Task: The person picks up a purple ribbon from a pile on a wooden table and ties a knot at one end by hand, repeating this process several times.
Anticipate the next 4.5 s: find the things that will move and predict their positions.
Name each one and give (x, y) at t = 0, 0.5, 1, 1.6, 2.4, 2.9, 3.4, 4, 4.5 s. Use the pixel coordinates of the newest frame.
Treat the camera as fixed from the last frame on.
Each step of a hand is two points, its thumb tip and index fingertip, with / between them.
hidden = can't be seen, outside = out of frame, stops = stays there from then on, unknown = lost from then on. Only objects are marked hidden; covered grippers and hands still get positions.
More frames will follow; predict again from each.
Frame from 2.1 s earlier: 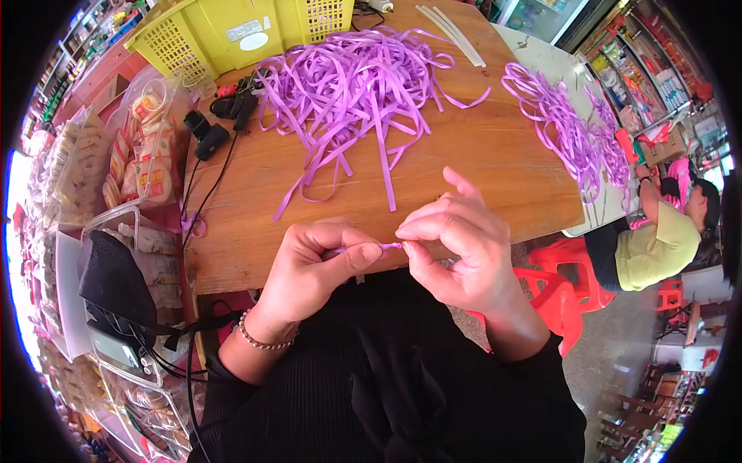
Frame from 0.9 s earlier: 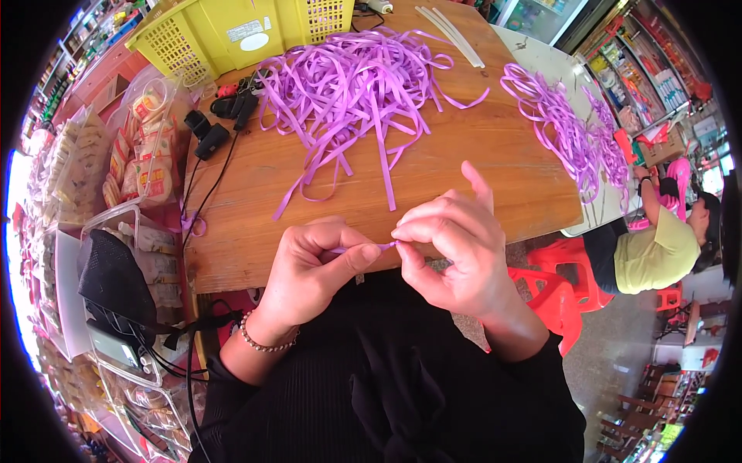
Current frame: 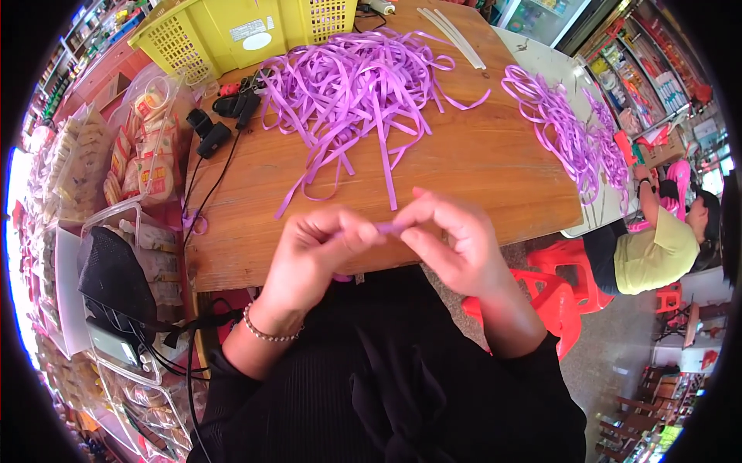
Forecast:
purple ribbon: (384, 229) (327, 230) (375, 237) (378, 230) (420, 202) (426, 199) (431, 235) (408, 263) (376, 261)
left hand: (366, 223)/(372, 231) (237, 123)/(250, 118) (357, 236)/(361, 204) (333, 237)/(332, 231) (239, 197)/(243, 201) (232, 184)/(238, 163) (243, 204)/(253, 188) (346, 243)/(345, 234) (363, 265)/(366, 254)
right hand: (405, 240)/(399, 216) (352, 274)/(345, 275) (382, 238)/(361, 239) (426, 226)/(416, 235) (592, 220)/(587, 219) (599, 217)/(598, 208) (605, 208)/(603, 200) (441, 236)/(438, 221) (402, 266)/(400, 249)

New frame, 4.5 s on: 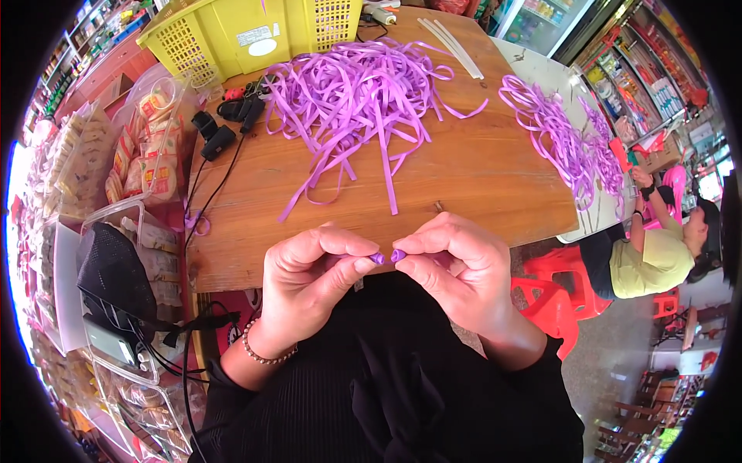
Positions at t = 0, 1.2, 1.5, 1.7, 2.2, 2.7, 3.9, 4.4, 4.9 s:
purple ribbon: (379, 258) (379, 259) (381, 262) (382, 260) (387, 270) (382, 270) (412, 202) (544, 121) (552, 140)
left hand: (367, 263)/(370, 251) (372, 264)/(367, 261) (375, 266)/(372, 262) (375, 267)/(370, 264) (385, 282)/(381, 276) (380, 281)/(378, 270) (280, 193)/(288, 185) (323, 228)/(325, 209) (338, 234)/(338, 219)
right hand: (404, 264)/(403, 247) (398, 262)/(400, 251) (396, 262)/(400, 253) (393, 261)/(401, 255) (394, 276)/(396, 270) (393, 273)/(396, 265) (501, 174)/(497, 165) (594, 85)/(592, 76) (401, 180)/(419, 176)

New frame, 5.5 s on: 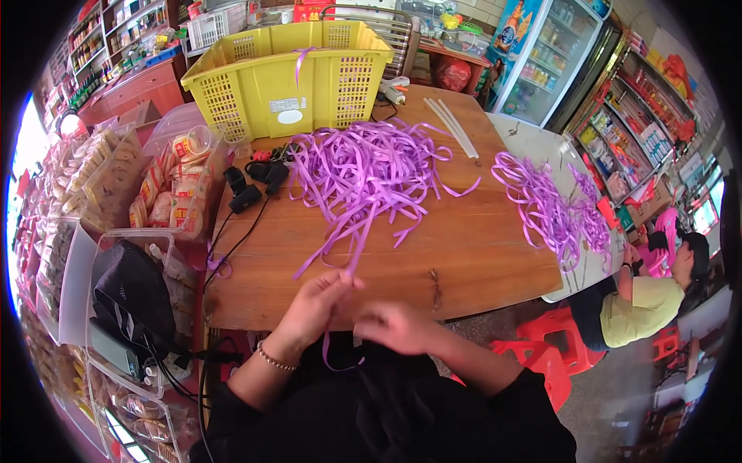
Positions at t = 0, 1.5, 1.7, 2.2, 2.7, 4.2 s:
purple ribbon: (354, 260) (332, 258) (343, 258) (293, 247) (339, 266) (370, 264)
left hand: (345, 283)/(360, 286) (353, 267)/(369, 254) (348, 257)/(367, 254) (265, 245)/(275, 243) (354, 275)/(362, 270) (226, 235)/(236, 226)
right hand: (361, 328)/(356, 319) (388, 240)/(360, 231) (385, 258)/(362, 247) (452, 248)/(441, 240) (374, 286)/(369, 283) (507, 275)/(510, 280)

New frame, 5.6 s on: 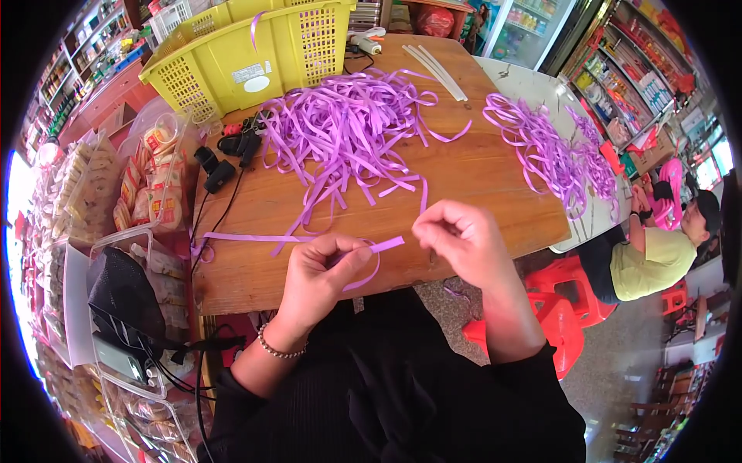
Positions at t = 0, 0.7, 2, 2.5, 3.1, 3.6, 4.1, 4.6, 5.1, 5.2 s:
purple ribbon: (373, 252) (377, 261) (379, 280) (381, 267) (375, 271) (368, 276) (367, 280) (370, 278) stops
left hand: (364, 252)/(367, 252) (365, 248)/(378, 251) (373, 265)/(374, 268) (367, 272)/(372, 268) (366, 268)/(363, 267) (365, 270)/(359, 271) (366, 276)/(358, 276) (365, 278)/(357, 270) (366, 277)/(359, 275) (369, 278)/(362, 276)
right hand: (419, 228)/(417, 231) (391, 249)/(387, 245) (384, 276)/(385, 275) (396, 267)/(382, 264) (392, 277)/(381, 267) (376, 283)/(376, 278) (380, 286)/(375, 274) (389, 273)/(386, 270) stops

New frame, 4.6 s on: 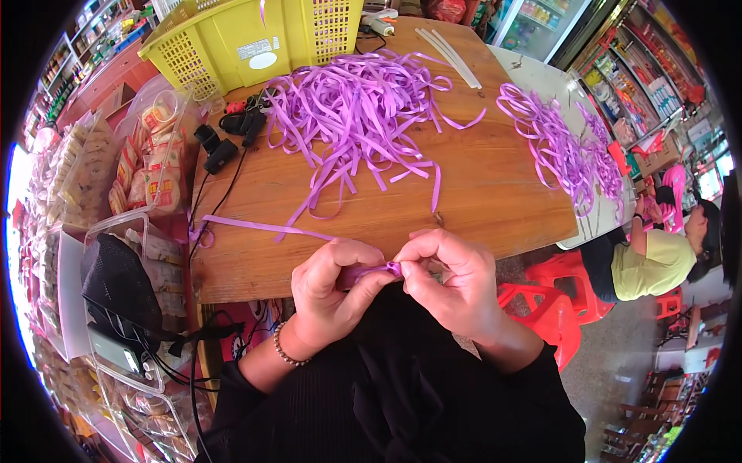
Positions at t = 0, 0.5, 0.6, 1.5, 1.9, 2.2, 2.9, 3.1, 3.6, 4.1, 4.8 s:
purple ribbon: (386, 270) (386, 263) (389, 265) (381, 275) (384, 268) (383, 270) (383, 274) (399, 255) (404, 220) (416, 207) (387, 259)
left hand: (380, 269)/(373, 261) (382, 268)/(375, 267) (385, 270)/(378, 268) (381, 268)/(385, 270) (367, 257)/(368, 259) (376, 259)/(376, 264) (381, 257)/(383, 265) (387, 255)/(391, 259) (333, 237)/(337, 243) (260, 214)/(262, 231) (264, 196)/(265, 195)
right hand: (408, 265)/(405, 262) (405, 263)/(404, 262) (404, 264)/(404, 262) (402, 265)/(400, 262) (417, 258)/(412, 243) (410, 255)/(410, 254) (408, 257)/(405, 259) (425, 248)/(427, 249) (564, 182)/(559, 180) (578, 199)/(576, 201) (531, 191)/(541, 176)

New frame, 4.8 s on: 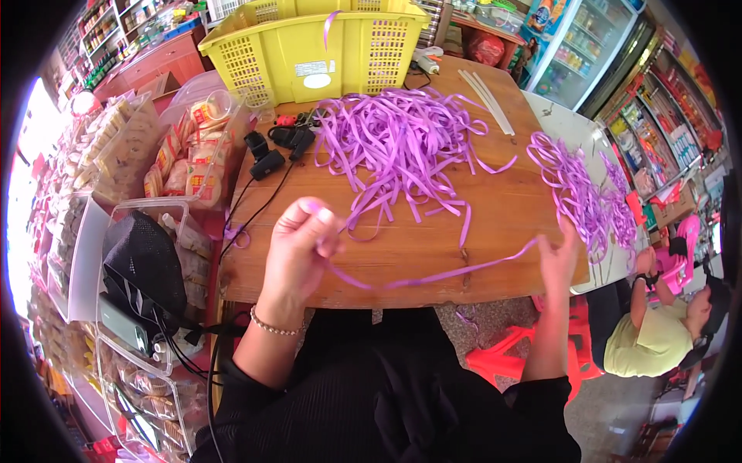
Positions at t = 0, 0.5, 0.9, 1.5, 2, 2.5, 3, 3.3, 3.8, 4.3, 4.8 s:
purple ribbon: (417, 281) (404, 266) (415, 255) (419, 278) (411, 315) (415, 300) (416, 284) (410, 287) (411, 303) (414, 310) (414, 292)
left hand: (314, 211)/(314, 210) (405, 268)/(402, 245) (398, 258)/(395, 264) (404, 271)/(416, 274) (410, 286)/(421, 289) (403, 294)/(405, 300) (398, 286)/(410, 284) (404, 291)/(407, 280) (404, 293)/(403, 298) (403, 312)/(410, 311) (405, 298)/(399, 292)
right hand: (548, 234)/(558, 220) (420, 256)/(423, 257) (440, 259)/(441, 247) (427, 273)/(430, 270) (410, 316)/(415, 308) (423, 300)/(410, 302) (428, 290)/(416, 282) (418, 295)/(413, 286) (424, 303)/(417, 295) (426, 307)/(426, 306) (433, 293)/(439, 290)

